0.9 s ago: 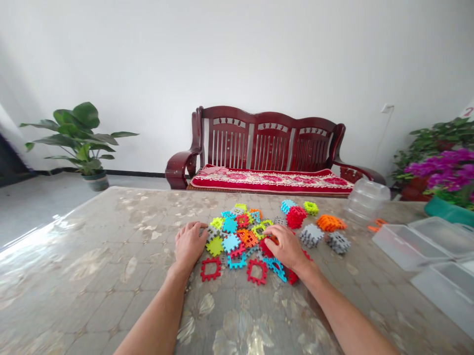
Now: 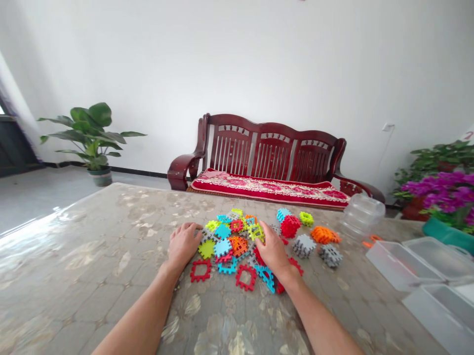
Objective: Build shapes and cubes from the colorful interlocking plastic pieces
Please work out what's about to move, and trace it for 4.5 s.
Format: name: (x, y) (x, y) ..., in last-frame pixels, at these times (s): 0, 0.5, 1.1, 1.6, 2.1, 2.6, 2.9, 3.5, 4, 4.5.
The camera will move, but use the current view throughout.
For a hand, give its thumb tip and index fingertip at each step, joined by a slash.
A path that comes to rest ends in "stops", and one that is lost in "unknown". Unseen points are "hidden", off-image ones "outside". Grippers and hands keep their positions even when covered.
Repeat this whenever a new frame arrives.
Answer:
lime green window tile: (257, 233) (264, 235) (262, 236) (310, 206) (306, 213) stops
right hand: (260, 239)/(258, 220) (264, 239)/(265, 224) (262, 243)/(261, 231) (307, 210)/(313, 203) (305, 212)/(313, 209) (307, 203)/(308, 200) (270, 228)/(266, 223) (262, 233)/(257, 226) (268, 248)/(263, 242) (261, 246)/(258, 237)

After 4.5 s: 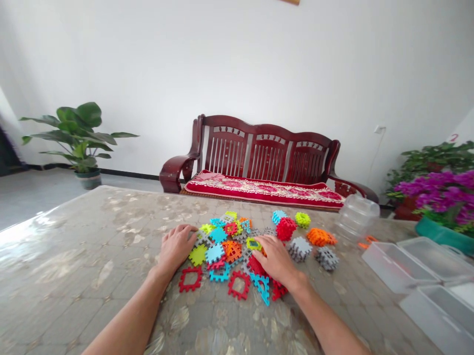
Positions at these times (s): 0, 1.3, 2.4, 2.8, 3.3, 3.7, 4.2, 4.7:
lime green frame tile: (254, 244) (257, 249) (257, 249) (255, 252) (256, 259) (288, 222) (304, 214) (303, 217)
right hand: (256, 250)/(253, 240) (260, 254)/(254, 242) (259, 255)/(254, 254) (262, 258)/(257, 257) (257, 269)/(249, 249) (287, 228)/(284, 211) (306, 219)/(303, 208) (303, 215)/(299, 207)

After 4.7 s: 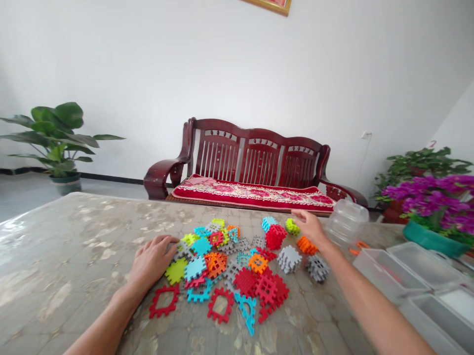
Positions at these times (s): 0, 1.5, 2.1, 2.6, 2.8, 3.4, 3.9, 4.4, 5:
red square frame tile: (164, 301) (171, 313) (177, 309) (184, 304) (184, 304) (184, 304) (184, 304) hidden hidden
light blue solid tile: (196, 268) (204, 265) (210, 263) (215, 261) stops
red grid tile: (267, 287) (259, 287) (259, 288) (261, 286) (260, 286) (260, 278) (262, 277) (262, 280) (262, 283)
left hand: (175, 245)/(178, 243) (205, 265)/(200, 242) (216, 291)/(214, 258) (255, 352)/(257, 307) (256, 336)/(252, 314) (216, 261)/(213, 252) (193, 256)/(190, 245) (197, 259)/(195, 246) (197, 259)/(196, 246)
right hand: (293, 222)/(289, 213) (261, 267)/(254, 254) (257, 270)/(249, 261) (264, 266)/(254, 259) (264, 265)/(253, 261) (259, 281)/(258, 258) (261, 280)/(258, 259) (243, 295)/(242, 272) (257, 263)/(248, 251)

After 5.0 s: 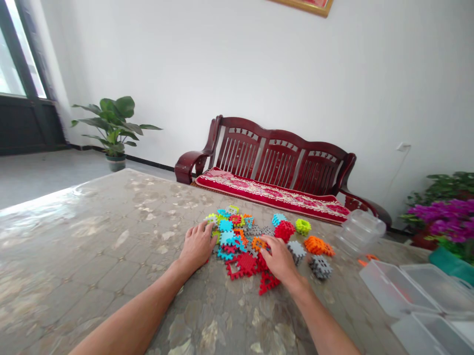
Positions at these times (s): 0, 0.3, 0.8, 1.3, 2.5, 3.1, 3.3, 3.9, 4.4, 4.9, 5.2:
orange cutout tile: (259, 244) (256, 241) (257, 238) (256, 237) (315, 240) stops
orange frame tile: hidden hidden hidden hidden hidden (241, 234) (241, 234) (239, 235) (254, 226) (257, 239) (256, 239)
right hand: (264, 249)/(258, 238) (260, 249)/(252, 232) (262, 235)/(251, 223) (257, 243)/(259, 227) (316, 238)/(323, 236) (254, 236)/(252, 230) (242, 237)/(242, 231) (242, 237)/(241, 237) (255, 230)/(253, 228) (261, 245)/(257, 228) (257, 248)/(254, 229)

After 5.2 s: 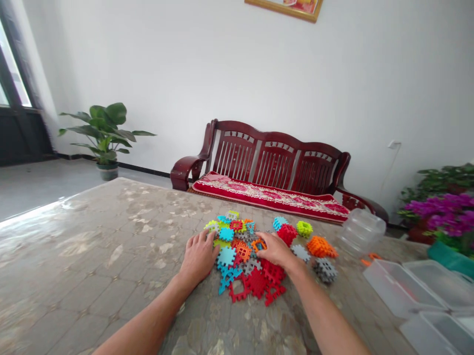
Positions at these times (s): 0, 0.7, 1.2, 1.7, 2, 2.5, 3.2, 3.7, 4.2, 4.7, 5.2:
orange frame tile: (258, 246) (256, 247) (287, 230) (321, 239) (320, 243) stops
orange grid tile: (242, 251) (242, 251) (242, 251) (242, 251) (242, 251) (243, 250) (258, 249) (257, 249) (273, 238) (340, 248) (334, 254)
right hand: (259, 254)/(255, 235) (261, 255)/(250, 238) (283, 236)/(284, 218) (320, 243)/(323, 232) (314, 235)/(313, 224) (246, 254)/(247, 237) (267, 253)/(256, 243) (260, 257)/(253, 245) (278, 245)/(272, 228) (337, 250)/(342, 244) (333, 249)/(333, 244)

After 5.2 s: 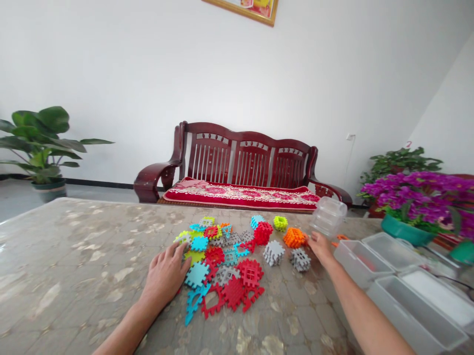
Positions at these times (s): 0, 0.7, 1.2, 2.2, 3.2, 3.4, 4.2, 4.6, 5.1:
gray window tile: hidden hidden hidden (233, 236) (229, 253) (227, 253) (225, 262) (226, 260) (238, 245)
left hand: (186, 257)/(186, 245) (186, 257)/(186, 245) (214, 281)/(217, 258) (193, 260)/(193, 247) (195, 261)/(196, 248) (199, 264)/(205, 251) (206, 269)/(209, 269) (205, 268)/(208, 269) (200, 263)/(204, 259)
right hand: (307, 238)/(307, 233) (239, 300)/(240, 256) (235, 278)/(234, 262) (234, 242)/(232, 227) (245, 251)/(235, 251) (243, 251)/(234, 253) (228, 271)/(223, 262) (234, 268)/(224, 255) (241, 254)/(242, 233)

